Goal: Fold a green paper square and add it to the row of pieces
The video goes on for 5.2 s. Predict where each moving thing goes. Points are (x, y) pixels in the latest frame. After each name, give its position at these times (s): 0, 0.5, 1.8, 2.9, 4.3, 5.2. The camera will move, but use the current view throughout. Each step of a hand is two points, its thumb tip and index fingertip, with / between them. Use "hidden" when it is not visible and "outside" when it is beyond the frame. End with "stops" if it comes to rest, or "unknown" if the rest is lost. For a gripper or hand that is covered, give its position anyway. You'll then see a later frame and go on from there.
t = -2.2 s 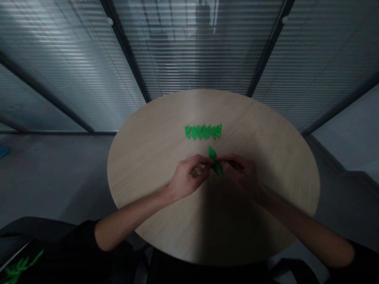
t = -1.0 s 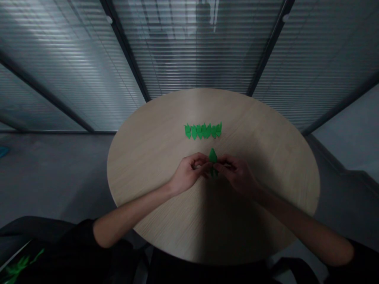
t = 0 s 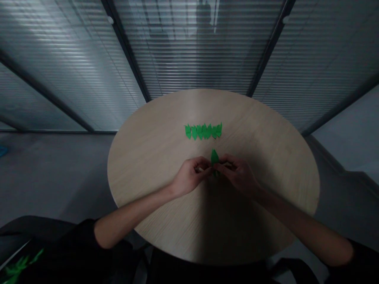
left hand: (215, 168)/(212, 172) (214, 165)/(212, 167) (213, 164)/(209, 166) (215, 162)/(210, 169) (214, 163)/(209, 165) (204, 167)/(209, 168)
right hand: (213, 166)/(214, 167) (213, 166)/(214, 169) (210, 168)/(210, 171) (211, 167)/(213, 173) (212, 164)/(212, 173) (218, 159)/(222, 152)

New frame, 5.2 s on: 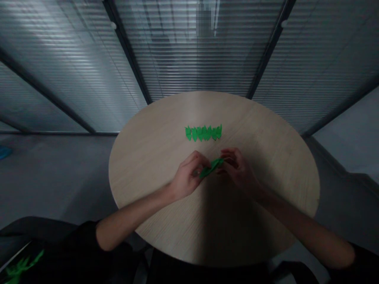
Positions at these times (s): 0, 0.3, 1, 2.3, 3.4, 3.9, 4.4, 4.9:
left hand: (204, 169)/(209, 169) (203, 172)/(213, 171) (215, 167)/(210, 170) (215, 167)/(210, 167) (210, 164)/(208, 163) (207, 169)/(206, 169) (211, 172)/(209, 169) (212, 170)/(207, 170)
right hand: (218, 160)/(222, 153) (219, 161)/(217, 158) (220, 162)/(219, 153) (214, 167)/(213, 171) (213, 169)/(215, 168) stops

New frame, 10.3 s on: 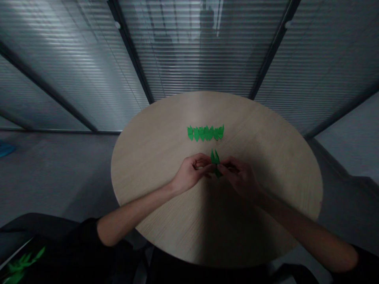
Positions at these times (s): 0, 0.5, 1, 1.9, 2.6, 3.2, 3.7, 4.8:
green folded paper piece: (216, 163) (216, 165) (216, 164) (215, 165) (216, 165) (216, 165) (215, 165) (217, 171)
left hand: (219, 168)/(213, 165) (219, 170)/(211, 171) (218, 166)/(212, 169) (217, 165)/(210, 161) (215, 169)/(214, 164) (213, 176)/(214, 168) (216, 169)/(212, 167) (218, 174)/(212, 166)

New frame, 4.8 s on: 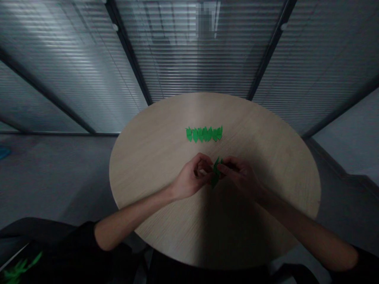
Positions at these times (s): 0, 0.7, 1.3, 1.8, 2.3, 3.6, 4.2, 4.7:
left hand: (217, 175)/(211, 167) (216, 175)/(210, 169) (217, 176)/(211, 169) (217, 175)/(211, 169) (215, 164)/(211, 166) (218, 167)/(212, 172) (220, 176)/(216, 179) (222, 184)/(218, 186)

